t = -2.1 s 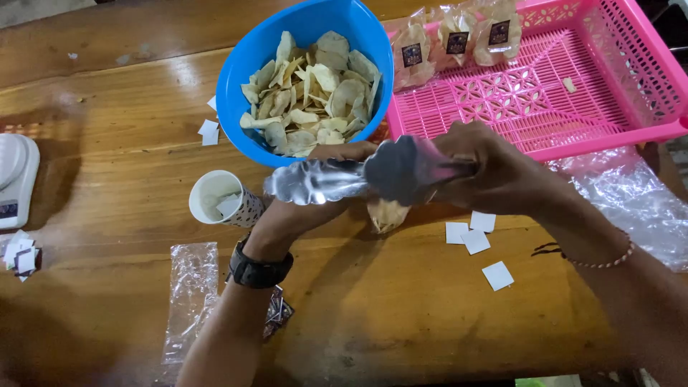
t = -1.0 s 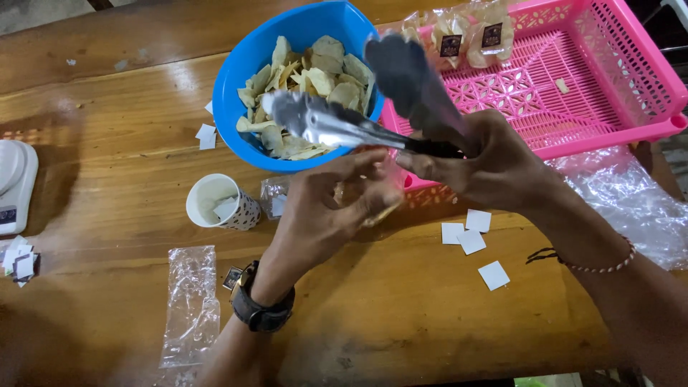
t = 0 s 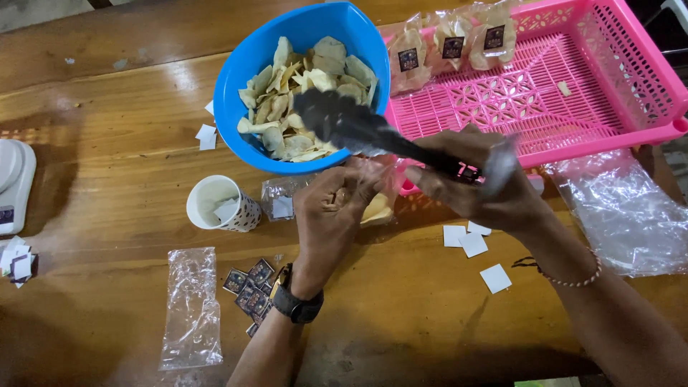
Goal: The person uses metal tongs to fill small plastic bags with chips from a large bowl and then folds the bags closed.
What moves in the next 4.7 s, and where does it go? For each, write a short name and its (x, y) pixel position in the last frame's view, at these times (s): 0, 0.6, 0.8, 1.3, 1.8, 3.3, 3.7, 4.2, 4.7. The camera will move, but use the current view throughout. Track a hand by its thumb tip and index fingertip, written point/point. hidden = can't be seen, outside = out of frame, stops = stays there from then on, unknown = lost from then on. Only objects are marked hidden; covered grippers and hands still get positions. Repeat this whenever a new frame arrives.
metal tongs: (414, 148) (406, 166) (403, 168) (406, 181) (391, 175) (408, 188) (450, 77) (371, 86) (366, 97)
small clear plastic bag of chips: (376, 196) (380, 204) (390, 216) (376, 208) (393, 213) (382, 207) (382, 192) stops
left hand: (377, 179)/(372, 185) (363, 187)/(366, 212) (391, 187)/(333, 219) (367, 145)/(369, 127) (364, 238)/(348, 212) (386, 220)/(373, 223) (385, 222)/(374, 217) (377, 227)/(369, 221) (380, 225)/(376, 209)
right hand: (410, 182)/(403, 167) (422, 199)/(406, 183) (419, 202)/(400, 186) (421, 206)/(408, 193) (430, 204)/(412, 192) (440, 216)/(421, 199) (518, 99)/(456, 112) (405, 114)/(435, 86) (417, 113)/(409, 57)

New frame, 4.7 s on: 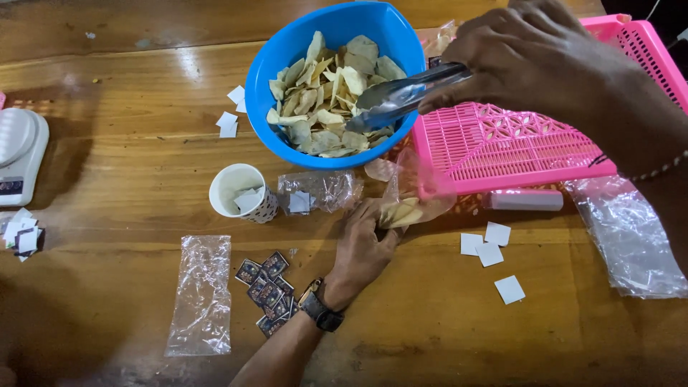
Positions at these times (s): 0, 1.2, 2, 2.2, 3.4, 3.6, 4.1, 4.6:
metal tongs: (406, 97) (398, 105) (452, 70) (481, 61) (500, 111) (460, 67) (387, 111) (374, 120)
small clear plastic bag of chips: (409, 196) (407, 191) (398, 188) (396, 186) (404, 191) (410, 195) (413, 195) (416, 196)
small pale chip: hidden hidden (372, 96) (389, 94) hidden hidden hidden hidden
left hand: (403, 225)/(399, 210) (405, 223)/(393, 212) (404, 222)/(394, 208) (408, 221)/(394, 209) (404, 225)/(397, 196) (404, 224)/(398, 207) (402, 226)/(399, 208) (403, 226)/(402, 198)
right hand: (458, 116)/(454, 61) (420, 104)/(437, 105) (496, 77)/(496, 72) (527, 94)/(534, 90) (526, 143)/(538, 115) (509, 88)/(484, 62) (426, 125)/(416, 69) (398, 129)/(408, 93)

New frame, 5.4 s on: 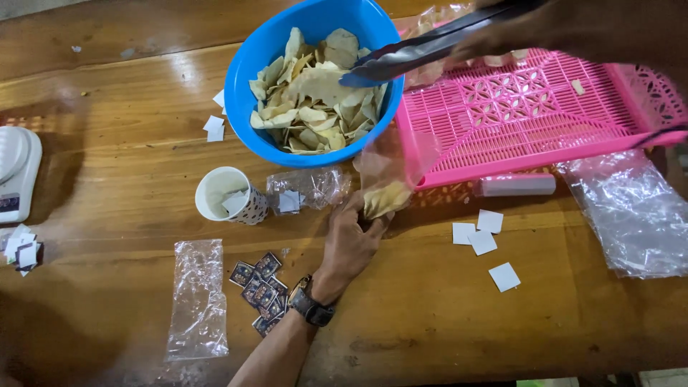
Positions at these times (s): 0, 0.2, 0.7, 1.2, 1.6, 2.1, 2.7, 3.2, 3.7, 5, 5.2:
metal tongs: (425, 48) (477, 42) (497, 75) (532, 133) (469, 173) (439, 147) (416, 67) (358, 109) (358, 111) (363, 103) (362, 103)
small clear plastic bag of chips: (389, 181) (387, 180) (391, 181) (407, 188) (412, 200) (400, 192) (407, 190) (413, 193) stops
long pale chip: (320, 85) (358, 85) (379, 116) (414, 168) hidden hidden hidden hidden hidden hidden hidden
left hand: (398, 217)/(390, 204) (395, 215)/(389, 203) (395, 213)/(388, 202) (390, 216)/(387, 199) (395, 219)/(386, 198) (409, 224)/(402, 199) (399, 222)/(396, 203) (400, 224)/(396, 218) stops
right hand: (516, 59)/(478, 55) (603, 61)/(572, 48) unknown

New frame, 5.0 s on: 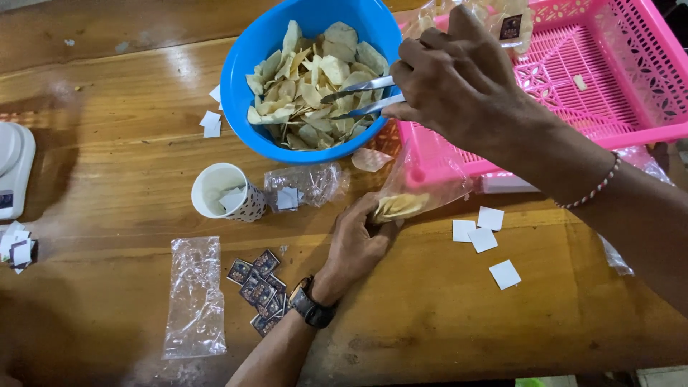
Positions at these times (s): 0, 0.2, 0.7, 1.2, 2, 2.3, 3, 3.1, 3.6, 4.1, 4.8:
metal tongs: (363, 97) (362, 97) (358, 88) (371, 84) (442, 64) (515, 81) (516, 124) (514, 123) (464, 49) (406, 68) (356, 65)
small clear plastic bag of chips: (415, 189) (414, 189) (414, 188) (412, 185) (398, 177) (393, 175) (393, 178) (393, 178) (382, 178) (391, 179) (382, 180)
round pale chip: hidden hidden hidden (326, 101) (357, 71) (397, 84) (391, 178) (391, 178) (378, 182) (386, 192) (378, 191)
left hand: (401, 221)/(397, 209) (401, 221)/(397, 210) (401, 221)/(399, 209) (399, 217)/(398, 199) (398, 213)/(391, 190) (395, 211)/(386, 190) (396, 209)/(385, 188) (395, 209)/(385, 185) (397, 217)/(395, 191) (405, 221)/(404, 199) (402, 224)/(401, 199)
right hand: (388, 109)/(421, 79) (387, 107)/(420, 79) (380, 96)/(396, 65) (391, 96)/(413, 63) (476, 86)/(487, 55) (546, 96)/(560, 106) (533, 149)/(553, 104) (532, 150)/(550, 101) (487, 76)/(506, 43) (430, 90)/(455, 68) (376, 87)/(395, 59)

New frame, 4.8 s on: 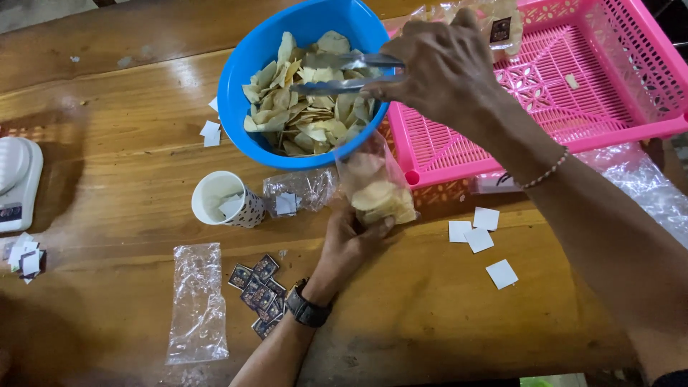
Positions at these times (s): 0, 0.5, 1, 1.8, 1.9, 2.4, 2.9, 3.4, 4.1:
metal tongs: (349, 73) (369, 86) (354, 97) (371, 85) (374, 83) (463, 48) (538, 95) (503, 145) (477, 170)
small clear plastic bag of chips: (377, 185) (382, 182) (381, 181) (379, 181) (379, 180) (374, 180) (379, 183) (391, 194) (394, 195)
broad pale chip: hidden hidden hidden (320, 105) (320, 102) (354, 74) (386, 135) (398, 189) (388, 205)
left hand: (398, 228)/(397, 203) (398, 225)/(388, 191) (398, 222)/(387, 190) (395, 221)/(380, 187) (394, 221)/(379, 187) (392, 219)/(382, 190) (394, 221)/(377, 187) (396, 221)/(388, 186) (395, 221)/(389, 188)
right hand: (369, 94)/(388, 66) (398, 103)/(407, 62) (387, 108)/(382, 70) (390, 96)/(424, 75) (394, 97)/(448, 84) (487, 70)/(498, 43) (549, 117)/(546, 83) (531, 167)/(528, 144) (508, 188)/(502, 150)

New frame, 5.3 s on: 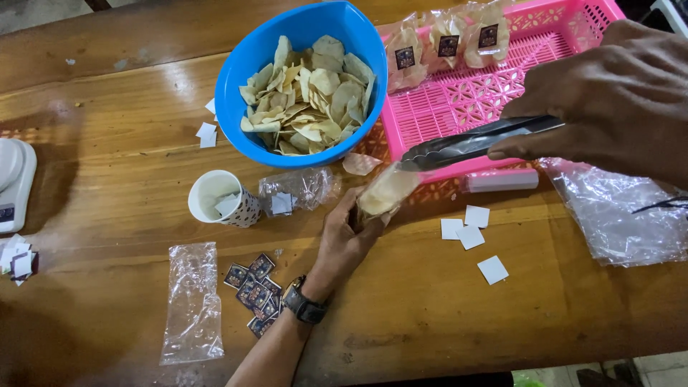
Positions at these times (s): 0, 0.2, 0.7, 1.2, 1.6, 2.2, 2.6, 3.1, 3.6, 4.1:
metal tongs: (473, 142) (473, 140) (444, 169) (488, 143) (337, 79) (327, 85) (333, 89) stops
small clear plastic bag of chips: (387, 192) (386, 193) (381, 199) (383, 196) (389, 197) (390, 198) (400, 212) (415, 245) (410, 231) (417, 240)
broad pale chip: (391, 186) (388, 188) (379, 200) (380, 196) (384, 198) (386, 199) (396, 207) hidden hidden hidden
left hand: (388, 215)/(382, 188) (389, 214)/(382, 187) (390, 216)/(377, 181) (387, 216)/(382, 192) (396, 215)/(390, 194) (395, 215)/(395, 203) (404, 227)/(404, 208) (401, 234)/(397, 214) (391, 230)/(378, 226) (385, 231)/(377, 214)
right hand: (496, 155)/(510, 136) (497, 156)/(510, 139) (516, 169)/(474, 151) (508, 158)/(510, 126) (349, 92)/(372, 67) (358, 79)/(358, 65) (435, 211)/(429, 186) (422, 232)/(420, 220) (450, 232)/(458, 200) (443, 234)/(459, 219)

